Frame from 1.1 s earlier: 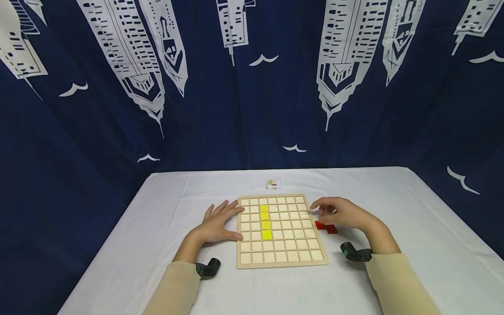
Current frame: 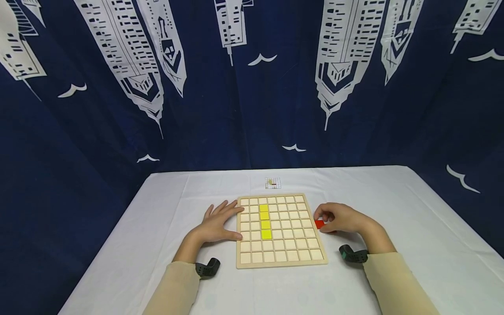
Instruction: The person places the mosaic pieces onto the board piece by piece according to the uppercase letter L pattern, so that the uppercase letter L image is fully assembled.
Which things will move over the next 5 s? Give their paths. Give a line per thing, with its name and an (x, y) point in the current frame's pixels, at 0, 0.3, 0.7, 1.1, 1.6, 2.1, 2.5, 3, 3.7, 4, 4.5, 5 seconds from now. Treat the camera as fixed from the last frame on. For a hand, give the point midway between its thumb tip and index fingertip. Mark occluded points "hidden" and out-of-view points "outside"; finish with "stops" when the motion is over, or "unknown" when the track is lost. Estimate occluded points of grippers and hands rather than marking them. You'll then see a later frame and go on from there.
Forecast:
red square mosaic tile: (320, 224) (319, 223) (319, 222) (314, 219) (306, 216) (298, 217) (289, 225) (283, 230) (279, 233) stops
right hand: (324, 225) (323, 225) (322, 223) (317, 220) (310, 218) (301, 220) (294, 227) (287, 232) (284, 235) stops

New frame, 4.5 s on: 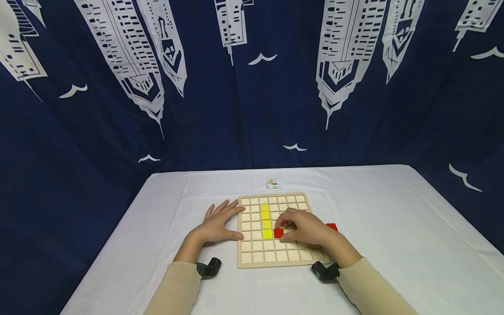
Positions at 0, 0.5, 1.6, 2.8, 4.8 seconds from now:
red square mosaic tile: (332, 227) (332, 227) (332, 227) (332, 227) (316, 220)
right hand: (284, 236) (284, 234) (304, 221) (334, 228) (319, 221)

